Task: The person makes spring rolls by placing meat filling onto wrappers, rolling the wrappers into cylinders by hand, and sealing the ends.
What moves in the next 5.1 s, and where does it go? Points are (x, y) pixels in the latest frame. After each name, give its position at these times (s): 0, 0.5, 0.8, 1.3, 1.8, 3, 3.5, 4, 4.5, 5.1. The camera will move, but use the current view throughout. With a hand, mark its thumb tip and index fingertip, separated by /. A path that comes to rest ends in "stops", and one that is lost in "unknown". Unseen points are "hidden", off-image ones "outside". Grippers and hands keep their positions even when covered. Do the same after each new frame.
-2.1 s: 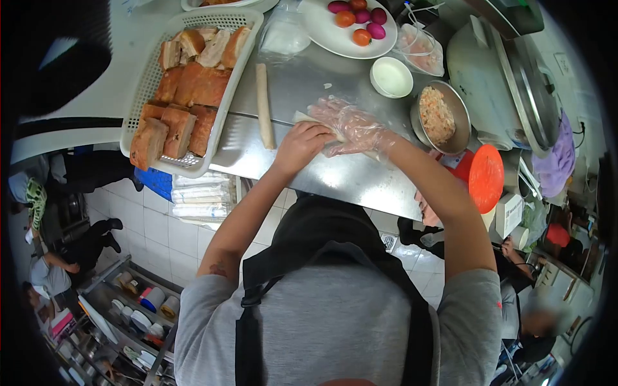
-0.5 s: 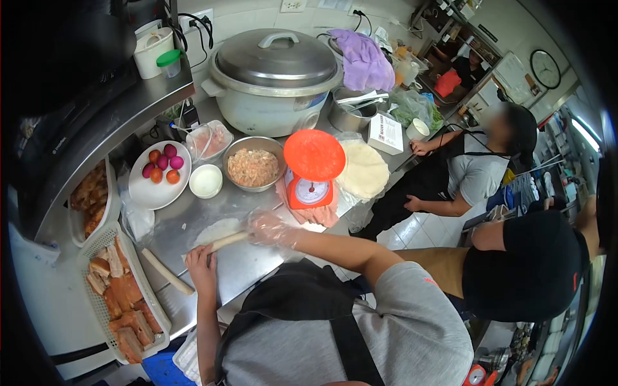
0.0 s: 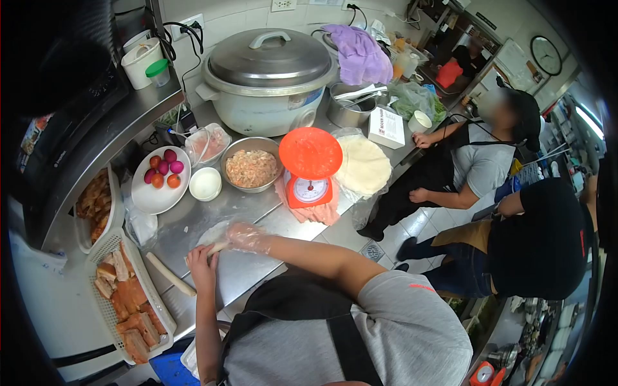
rolled spring roll: (220, 245) (233, 238) (222, 243) (218, 242) (221, 235) (224, 231) (214, 233) (211, 228) (213, 223) (206, 225)
left hand: (217, 255)/(211, 246) (216, 254)/(211, 245) (212, 250)/(210, 243) (217, 249)/(213, 235) (213, 246)/(208, 230) (210, 239)/(206, 226) (211, 241)/(199, 219) (208, 233)/(197, 212) (212, 231)/(203, 213) (223, 214)/(216, 205)
right hand: (234, 248)/(228, 239) (264, 237)/(260, 222) (230, 249)/(224, 240) (232, 237)/(232, 235) (222, 239)/(221, 236) (241, 226)/(233, 212) (222, 228)/(220, 227) (219, 227)/(213, 224) (239, 224)/(228, 215) (199, 231)/(197, 217)

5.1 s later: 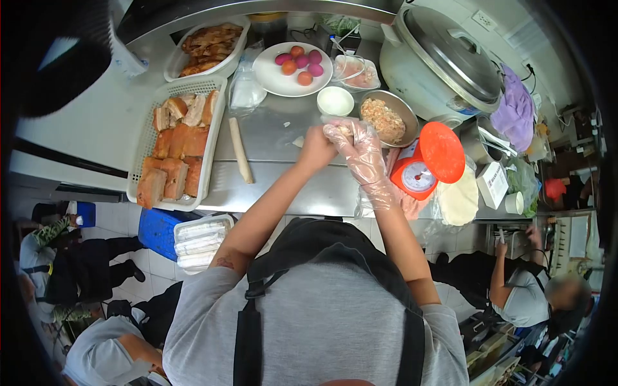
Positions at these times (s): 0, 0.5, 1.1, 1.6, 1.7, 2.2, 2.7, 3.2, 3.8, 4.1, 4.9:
rolled spring roll: (330, 134) (317, 130) (317, 137) (316, 135) (315, 135) (307, 146) (304, 149) (297, 151) (298, 154) (295, 154) (322, 157)
left hand: (348, 138)/(347, 126) (340, 119)/(335, 115) (336, 130)/(327, 141) (339, 127)/(323, 142) (338, 129)/(322, 141) (341, 134)/(339, 141) (334, 142)/(341, 144) (329, 143)/(336, 141) (316, 125)/(309, 140) (270, 114)/(265, 132) (341, 160)/(344, 145)
right hand: (328, 134)/(333, 121) (313, 160)/(322, 126) (317, 160)/(319, 140) (316, 168)/(321, 132) (315, 166)/(320, 131) (316, 158)/(322, 126) (311, 163)/(323, 138) (307, 165)/(312, 131) (297, 165)/(294, 124) (302, 175)/(309, 170) (330, 164)/(337, 145)

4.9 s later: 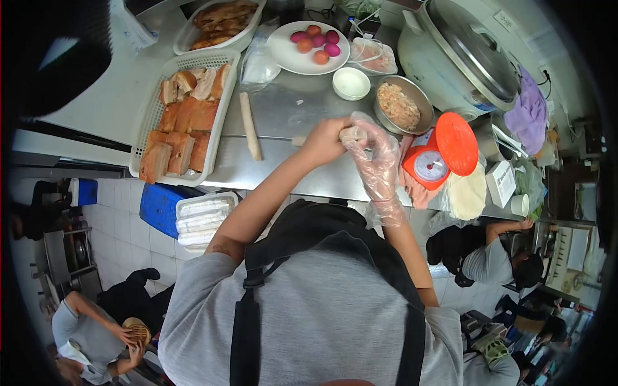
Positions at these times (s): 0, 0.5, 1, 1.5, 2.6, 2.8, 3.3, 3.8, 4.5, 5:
rolled spring roll: (338, 136) (342, 119) (346, 126) (346, 122) (361, 143) (360, 142) (353, 137) (336, 138) (282, 132) (261, 127)
left hand: (357, 141)/(361, 127) (360, 123)/(352, 124) (357, 135)/(357, 129) (361, 127)/(358, 126) (378, 150)/(368, 144) (380, 149)/(371, 144) (375, 142)/(363, 146) (358, 139)/(358, 132) (265, 84)/(259, 95) (261, 88)/(251, 76)
right hand: (347, 144)/(355, 125) (343, 148)/(352, 117) (345, 146)/(353, 123) (354, 133)/(361, 119) (372, 147)/(376, 144) (377, 154)/(375, 145) (362, 162)/(359, 142) (344, 164)/(347, 137) (280, 157)/(285, 146) (336, 183)/(336, 163)

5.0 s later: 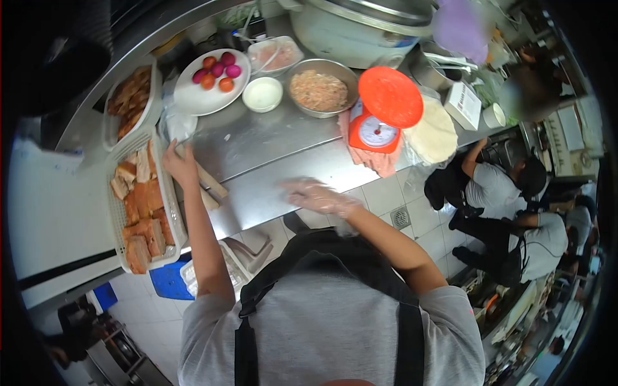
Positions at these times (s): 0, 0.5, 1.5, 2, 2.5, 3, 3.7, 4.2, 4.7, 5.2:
round spring roll wrapper: (431, 130) (431, 130) (437, 130) (435, 129) (433, 130) (444, 121) (471, 121) (360, 164) (285, 167) (284, 165)
left hand: (187, 145)/(173, 140) (427, 172)/(431, 168) (439, 153)/(445, 141) (440, 144)/(435, 144) (433, 135)/(431, 137) (443, 123)/(439, 113) (483, 90)/(477, 87) (305, 159)/(304, 157) (264, 181)/(259, 165) (253, 157)/(247, 144)
right hand: (290, 198)/(281, 179) (436, 172)/(432, 170) (447, 203)/(443, 198) (448, 164)/(443, 159) (453, 156)/(456, 155) (434, 155)/(442, 136) (460, 137)/(448, 126) (405, 154)/(401, 137) (318, 152)/(322, 132) (315, 145)/(316, 141)

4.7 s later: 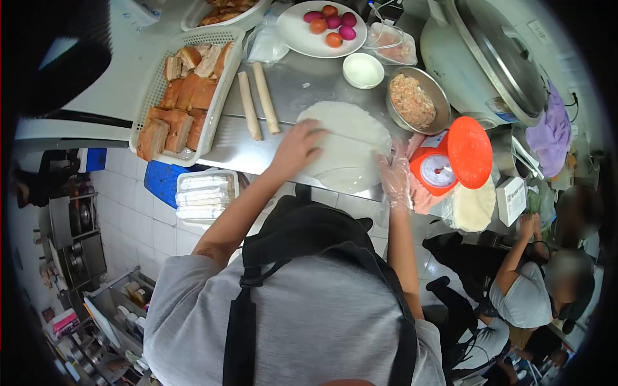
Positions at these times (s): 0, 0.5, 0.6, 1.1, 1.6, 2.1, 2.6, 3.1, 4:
round spring roll wrapper: (343, 146) (342, 144) (348, 124) (344, 145) stops
left hand: (318, 146)/(323, 129) (320, 118)/(321, 103) (310, 111)/(315, 99) (293, 144)/(309, 142) (332, 144)/(346, 124) (343, 145)/(355, 122) (393, 104)/(383, 82) (402, 107)/(390, 85) (400, 102)/(394, 85)
right hand: (380, 154)/(394, 139) (384, 146)/(385, 144) (398, 138)/(398, 131) (389, 173)/(387, 163) (379, 148)/(396, 134) (382, 137)/(391, 137) (406, 101)/(419, 89) (408, 120)/(419, 110) (414, 121)/(422, 116)

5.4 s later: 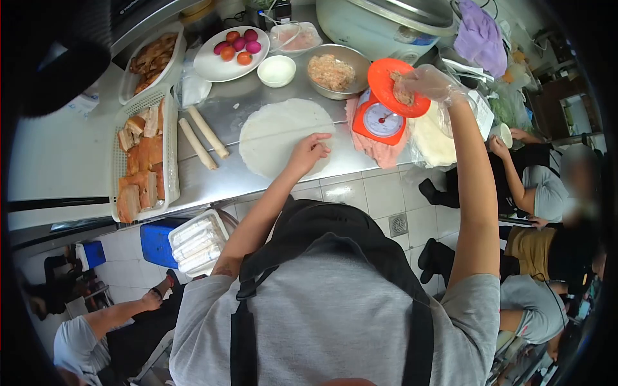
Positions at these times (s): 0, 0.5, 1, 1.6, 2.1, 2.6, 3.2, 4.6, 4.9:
portion of meat filling: (402, 90) (405, 92) (402, 86) (404, 92) (404, 92) (404, 92) (401, 89) (267, 142) (274, 144)
left hand: (320, 145)/(329, 135) (314, 162)/(319, 149) (315, 171)/(319, 159) (314, 174)/(318, 164) (303, 179)/(305, 168) (275, 172)/(277, 161) (373, 102)/(368, 85) (264, 148)/(261, 135) (263, 149)/(262, 138)
right hand: (399, 86)/(412, 90) (413, 78)/(419, 81) (405, 97)/(409, 83) (423, 84)/(419, 77) (427, 73)/(416, 63) (388, 45)/(384, 43) (395, 87)/(391, 86) (267, 152)/(264, 133) (273, 152)/(269, 134)

